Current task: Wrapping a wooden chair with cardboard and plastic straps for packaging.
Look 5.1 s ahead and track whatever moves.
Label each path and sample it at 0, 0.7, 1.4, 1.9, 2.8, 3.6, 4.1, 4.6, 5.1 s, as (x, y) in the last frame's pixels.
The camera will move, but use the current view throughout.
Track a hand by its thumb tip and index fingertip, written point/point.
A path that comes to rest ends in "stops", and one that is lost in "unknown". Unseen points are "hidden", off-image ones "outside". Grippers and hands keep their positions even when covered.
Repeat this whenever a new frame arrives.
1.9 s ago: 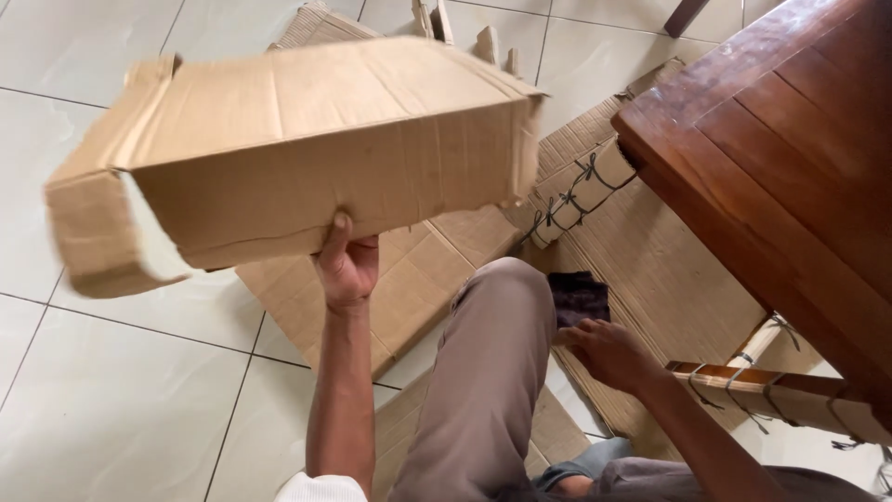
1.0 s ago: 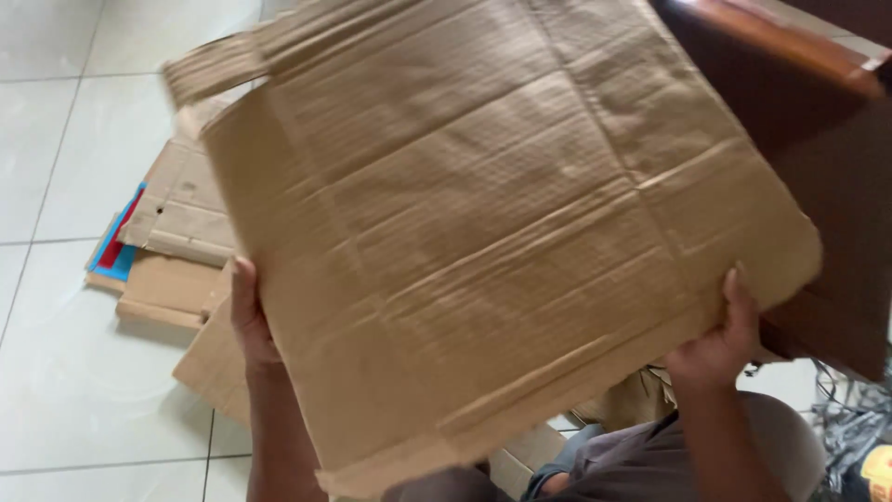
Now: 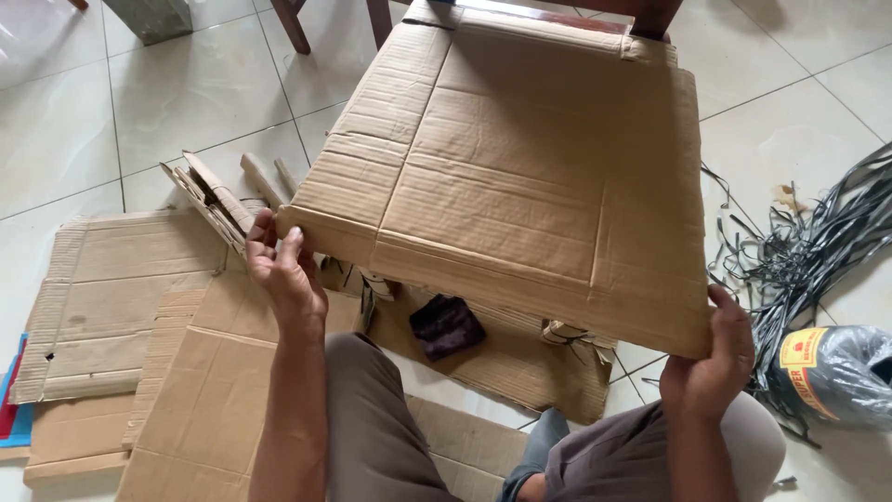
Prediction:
black plastic strap: hidden hidden hidden hidden (743, 392) (663, 346) (530, 357) (469, 301) (527, 324)
left hand: (294, 233)/(269, 210) (436, 284)/(447, 211) (548, 343)/(550, 297) (581, 387)/(591, 369) (565, 417)/(574, 393) (571, 368)/(577, 353) (507, 330)/(498, 328) (348, 267)/(354, 277) (352, 218)/(349, 206)
right hand: (731, 312)/(723, 294) (617, 326)/(635, 271) (631, 308)/(650, 268) (699, 336)/(720, 312) (715, 405)/(730, 391) (592, 364)/(589, 358) (543, 374)/(547, 372) (481, 312)/(481, 321) (432, 248)/(429, 250)

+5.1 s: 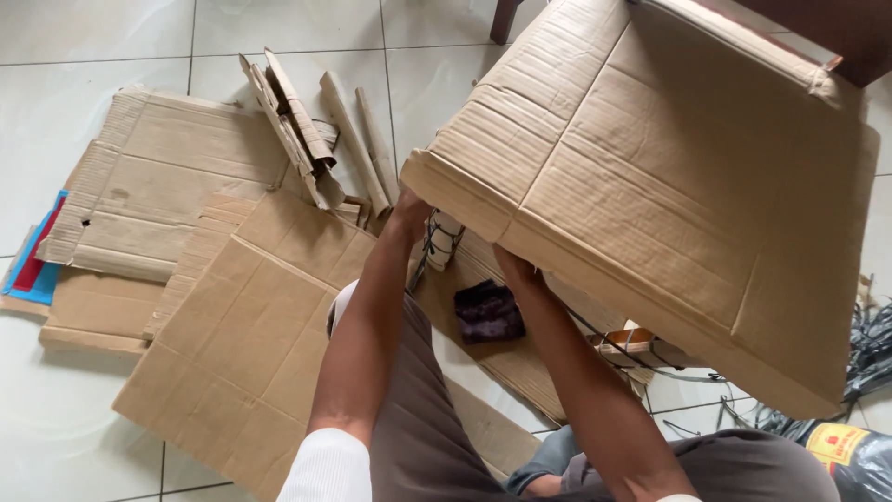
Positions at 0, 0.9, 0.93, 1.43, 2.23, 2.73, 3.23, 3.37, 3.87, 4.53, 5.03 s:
black plastic strap: (592, 332) (651, 361) (651, 360) (649, 366) (567, 314) (588, 335) (605, 348) (597, 339) (585, 329) (600, 337) (609, 331)
left hand: (444, 175)/(439, 162) (432, 211)/(443, 196) (432, 211)/(442, 194) (433, 206)/(436, 181) (408, 197)/(405, 183) (548, 326)/(563, 322) (600, 337)/(608, 338) (574, 316)/(580, 328) (602, 338)/(610, 346) (582, 318)/(592, 329) (596, 322)/(600, 323)
right hand: (519, 229)/(511, 229) (640, 281)/(613, 270) (638, 281)/(611, 270) (535, 238)/(515, 223) (569, 330)/(571, 327) (638, 356)/(641, 344) (615, 364)/(614, 362) (623, 366)/(623, 361) (617, 366)/(618, 353) (625, 363)/(625, 356) (650, 367)/(654, 359)

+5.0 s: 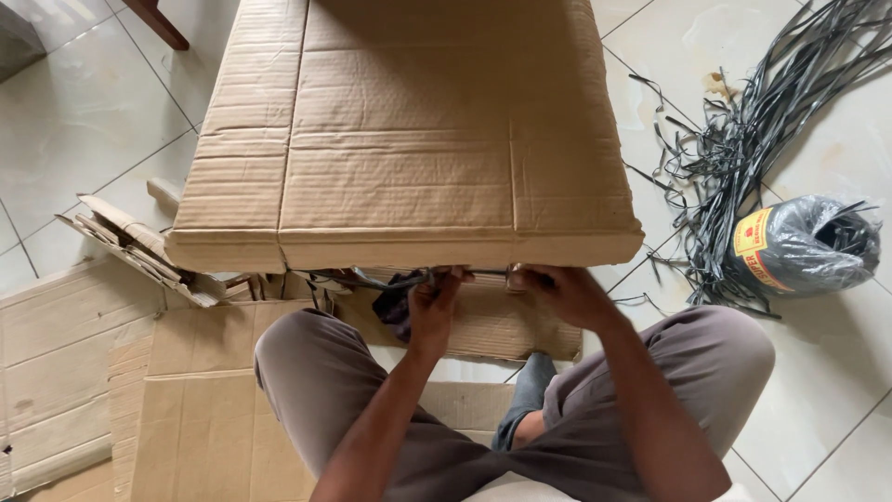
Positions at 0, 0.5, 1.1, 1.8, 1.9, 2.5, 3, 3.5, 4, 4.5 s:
black plastic strap: (474, 273) (302, 288) (296, 299) (243, 344) (582, 146) (359, 184) (401, 173) stops
left hand: (458, 272)/(465, 271) (468, 247)/(471, 241) (472, 254)/(473, 248) (158, 257)/(182, 262) (106, 228)/(146, 239) (540, 130)/(551, 115) (636, 151)/(642, 124) (631, 174)/(652, 106) (616, 184)/(644, 81) (627, 171)/(619, 163)
right hand: (521, 283)/(523, 274) (583, 242)/(581, 231) (611, 201)/(609, 196) (636, 135)/(644, 137) (588, 155)/(602, 151) (595, 167)/(606, 161) (650, 167)/(668, 163) (649, 176)/(665, 174) (616, 193)/(635, 189) (683, 157)/(689, 156)

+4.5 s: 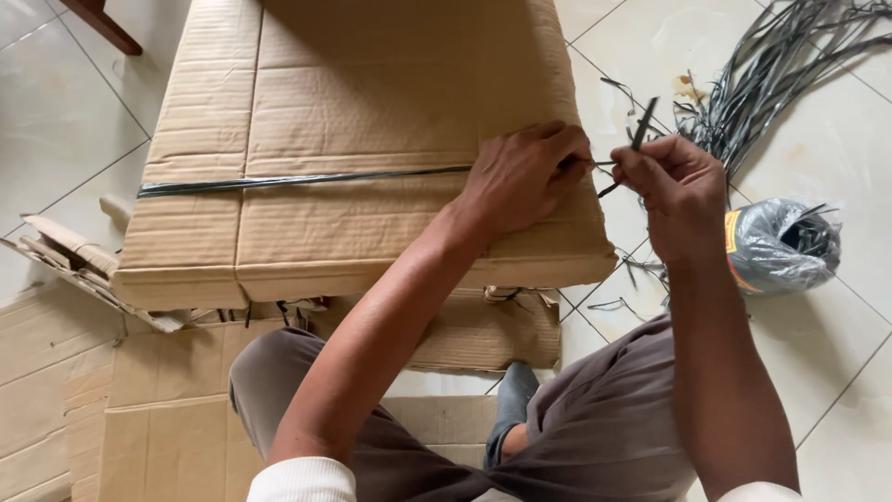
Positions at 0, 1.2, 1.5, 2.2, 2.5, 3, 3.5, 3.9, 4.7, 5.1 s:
black plastic strap: (369, 174) (365, 174) (364, 175) (364, 181) (359, 189) (359, 188) (351, 188) stops
left hand: (587, 165)/(579, 157) (572, 178)/(592, 153) (584, 176)/(595, 155) (598, 170)/(588, 165) (599, 162)/(589, 159) (598, 153)/(582, 169) (586, 148)/(575, 153) (590, 163)/(590, 168) (560, 178)/(588, 158) (571, 172)/(575, 162)
right hand: (642, 151)/(649, 150) (603, 178)/(598, 166) (613, 203)/(597, 187) (615, 187)/(603, 177) (605, 203)/(587, 191) (568, 208)/(571, 184) (602, 203)/(587, 206) (600, 190)/(586, 181) (585, 180)/(585, 183) (587, 176)/(592, 186)

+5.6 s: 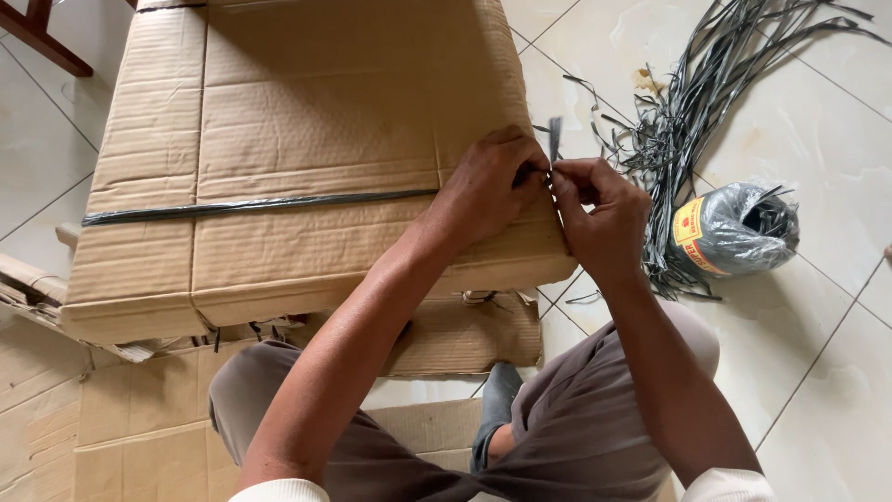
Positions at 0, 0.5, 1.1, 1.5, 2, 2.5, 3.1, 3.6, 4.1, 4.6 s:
left hand: (537, 178)/(541, 165) (540, 173)/(542, 163) (539, 177)/(550, 163) (539, 176)/(545, 169) (534, 178)/(534, 168) (558, 197)/(549, 187) (537, 352)/(540, 342) (504, 388)/(509, 363) (494, 357)/(495, 334) (494, 353)/(494, 333)
right hand: (558, 173)/(561, 167) (556, 181)/(556, 169) (566, 181)/(554, 172) (564, 182)/(556, 175) (563, 219)/(557, 217) (560, 219)/(550, 224) (522, 290)/(527, 287) (538, 328)/(545, 314) (594, 291)/(603, 286) (670, 252)/(676, 249)

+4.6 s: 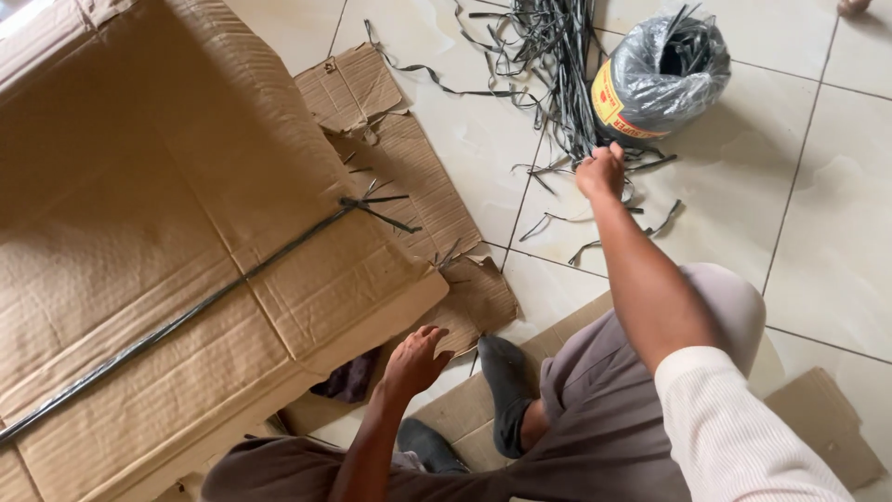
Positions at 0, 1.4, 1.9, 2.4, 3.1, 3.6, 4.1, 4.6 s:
black plastic strap: (585, 153) (550, 186) (528, 190) (485, 222) (487, 249) (322, 404) (316, 382) (432, 278)
left hand: (451, 354)/(445, 332) (452, 349)/(445, 327) (449, 348)/(443, 325) (441, 322)/(438, 305) (421, 354)/(417, 356) (281, 420)/(278, 408) outside (141, 406)/(159, 387)
right hand: (590, 156)/(596, 149) (547, 205)/(548, 202) (514, 231)/(510, 232) (454, 293)/(454, 291) (477, 276)/(478, 272) (348, 398)/(347, 393) (230, 383)/(247, 382) (251, 310)/(248, 307)

